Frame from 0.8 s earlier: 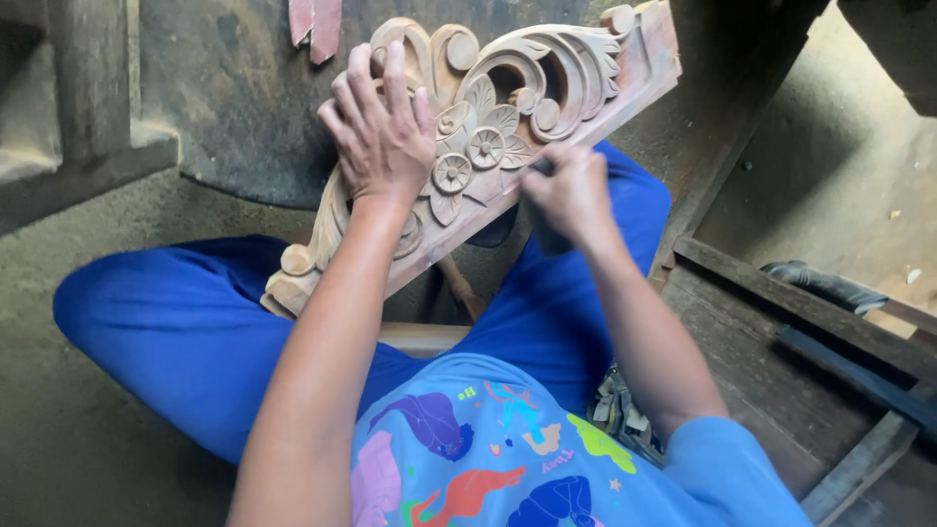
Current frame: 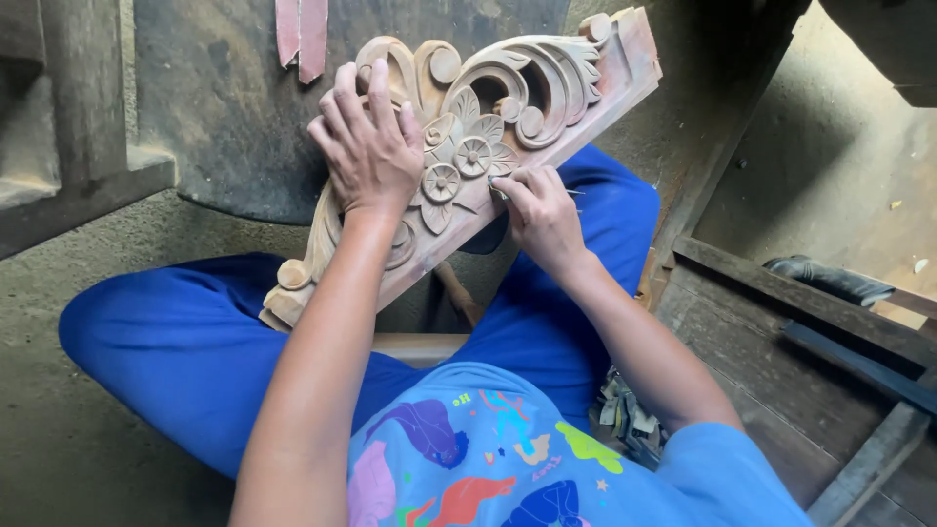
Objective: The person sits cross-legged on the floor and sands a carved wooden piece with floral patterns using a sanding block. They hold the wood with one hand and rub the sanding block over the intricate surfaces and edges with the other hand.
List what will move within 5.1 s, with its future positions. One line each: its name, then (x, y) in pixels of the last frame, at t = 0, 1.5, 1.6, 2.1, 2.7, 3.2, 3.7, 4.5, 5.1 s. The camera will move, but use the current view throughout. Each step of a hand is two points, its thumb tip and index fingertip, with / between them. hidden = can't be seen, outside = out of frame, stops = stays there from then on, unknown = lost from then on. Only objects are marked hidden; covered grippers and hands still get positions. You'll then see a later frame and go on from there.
blue-gray folded sandpaper: (508, 201) hidden hidden (521, 286) (509, 268) (318, 120) stops
pink-brown folded sandpaper: (302, 32) (302, 32) (302, 32) (302, 32) (313, 38) (311, 187) (506, 279) (491, 196) (482, 204)
left hand: (402, 106)/(374, 64) (419, 133)/(401, 87) (428, 171)/(421, 129) (489, 238)/(481, 206) (343, 100)/(296, 80) (308, 242)/(293, 236) (440, 308)/(436, 302) (384, 268)/(327, 243) (385, 265)/(328, 243)
right hand: (508, 190)/(495, 182) (535, 205)/(533, 208) (544, 200)/(542, 199) (511, 272)/(512, 258) (514, 253)/(515, 226) (341, 135)/(369, 97) (497, 293)/(496, 289) (480, 209)/(489, 212) (481, 214)/(489, 217)

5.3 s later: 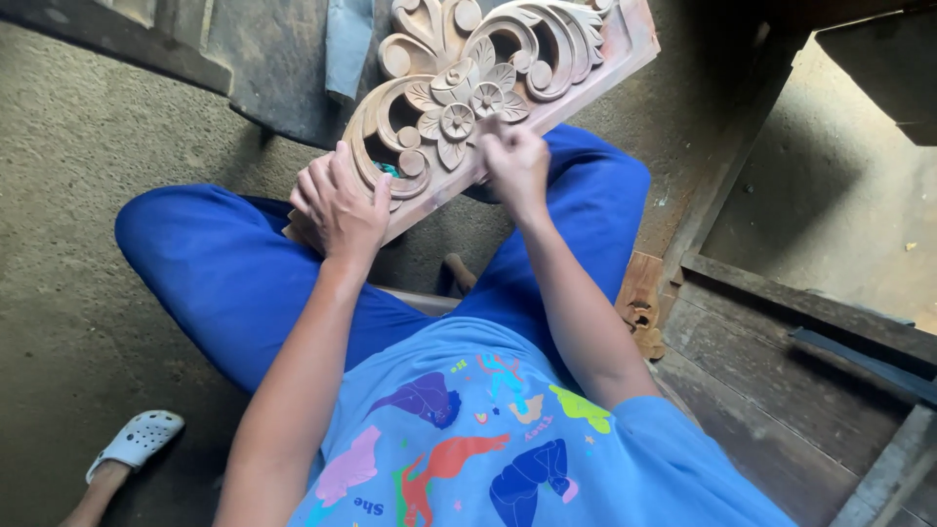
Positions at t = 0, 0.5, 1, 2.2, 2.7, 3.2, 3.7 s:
pink-brown folded sandpaper: (489, 143) (496, 146) (484, 150) (549, 181) (477, 138) (485, 121) (597, 146)
left hand: (391, 178)/(341, 146) (389, 174)/(339, 144) (392, 170)/(339, 141) (442, 210)/(449, 172) (418, 190)/(437, 167) (421, 186)/(437, 164) (454, 169)/(479, 124)
right hand: (483, 144)/(487, 153) (482, 144)/(491, 158) (484, 139)/(487, 151) (549, 169)/(552, 175) (483, 128)/(475, 123) (480, 118)/(484, 113) (603, 145)/(600, 140)

